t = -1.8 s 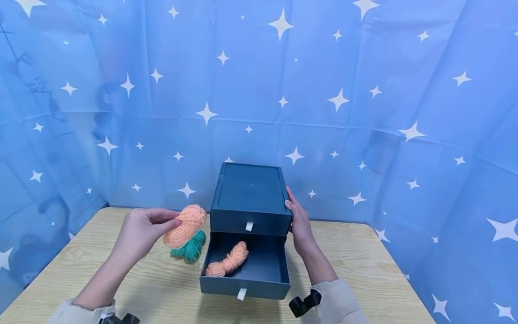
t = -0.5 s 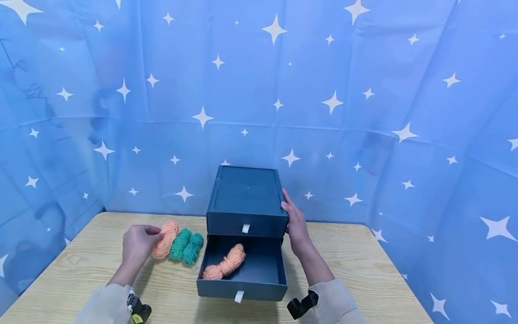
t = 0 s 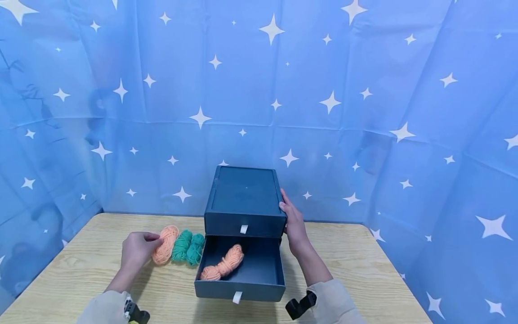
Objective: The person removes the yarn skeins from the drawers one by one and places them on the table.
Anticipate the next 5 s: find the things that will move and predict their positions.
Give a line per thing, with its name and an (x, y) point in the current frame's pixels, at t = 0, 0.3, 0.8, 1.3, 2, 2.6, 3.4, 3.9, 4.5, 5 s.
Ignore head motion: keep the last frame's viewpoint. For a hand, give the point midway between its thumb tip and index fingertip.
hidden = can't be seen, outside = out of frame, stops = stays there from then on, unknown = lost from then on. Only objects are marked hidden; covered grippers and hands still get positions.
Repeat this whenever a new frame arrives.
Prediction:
narrow tied peach yarn skein: (223, 265) (223, 265) (223, 265) (223, 265) (230, 262) (230, 264) (210, 247) (177, 232) (149, 227) (144, 238)
left hand: (166, 241) (164, 236) (201, 236) (235, 259) (231, 269) (231, 264) (217, 244) (182, 226) (153, 223) (148, 232)

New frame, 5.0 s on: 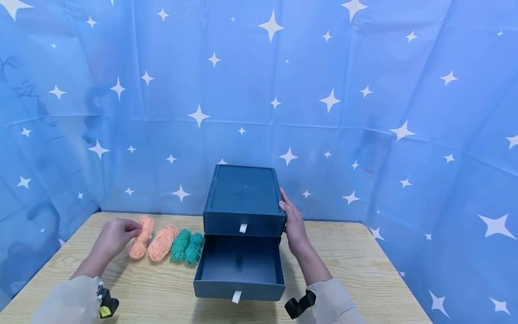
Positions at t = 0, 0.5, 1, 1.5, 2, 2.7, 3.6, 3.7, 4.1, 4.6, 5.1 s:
dark blue drawer with white tab: (240, 271) (240, 271) (240, 271) (240, 271) (240, 271) (240, 271) (241, 268) (241, 268) (241, 264) (241, 255) (242, 245)
left hand: (147, 232) (152, 237) (157, 224) (184, 240) (226, 294) (243, 301) (243, 296) (242, 294) (243, 286) (244, 269) (244, 253)

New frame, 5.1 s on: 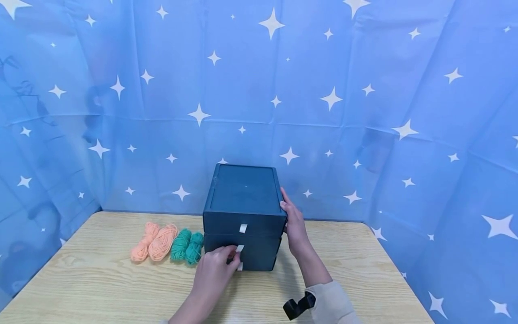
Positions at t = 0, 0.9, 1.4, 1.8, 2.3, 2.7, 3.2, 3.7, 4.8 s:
dark blue drawer with white tab: (244, 263) (243, 263) (242, 262) (241, 267) (239, 275) (239, 282) stops
left hand: (244, 253) (247, 272) (244, 276) (243, 280) (239, 298) (240, 313) (239, 318) (234, 284) (225, 282)

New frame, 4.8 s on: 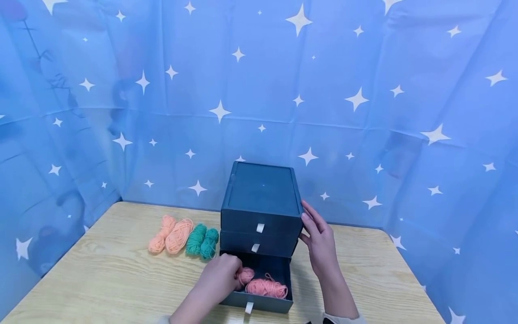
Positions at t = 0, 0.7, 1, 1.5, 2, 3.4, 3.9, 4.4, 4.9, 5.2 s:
light pink yarn skein: (244, 276) (242, 275) (233, 270) (196, 248) (166, 234) (153, 230) stops
left hand: (239, 280) (245, 273) (237, 264) (198, 243) (166, 225) (154, 224) (165, 210) (217, 247) (258, 273) (268, 279)

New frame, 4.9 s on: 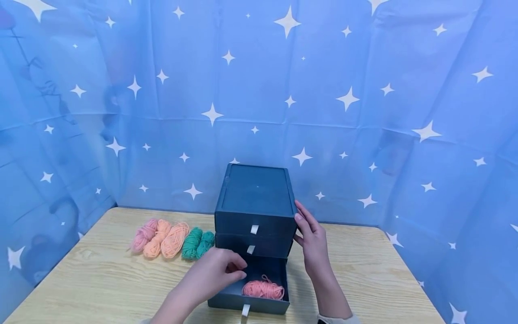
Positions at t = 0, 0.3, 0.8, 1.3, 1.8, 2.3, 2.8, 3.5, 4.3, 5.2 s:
coral pink yarn skein: (263, 290) (263, 290) (266, 290) (266, 288) (262, 283) (247, 274) (211, 250) (162, 221) (134, 219) (132, 229)
left hand: (253, 274) (264, 280) (269, 287) (267, 288) (263, 278) (248, 268) (208, 247) (158, 219) (127, 219) (125, 232)

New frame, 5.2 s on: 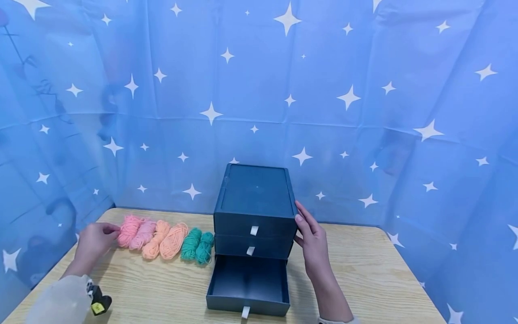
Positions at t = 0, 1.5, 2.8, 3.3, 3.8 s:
dark blue drawer with white tab: (248, 289) (248, 289) (250, 288) (250, 281) (250, 271)
left hand: (123, 234) (230, 296) (255, 317) (255, 302) (255, 284)

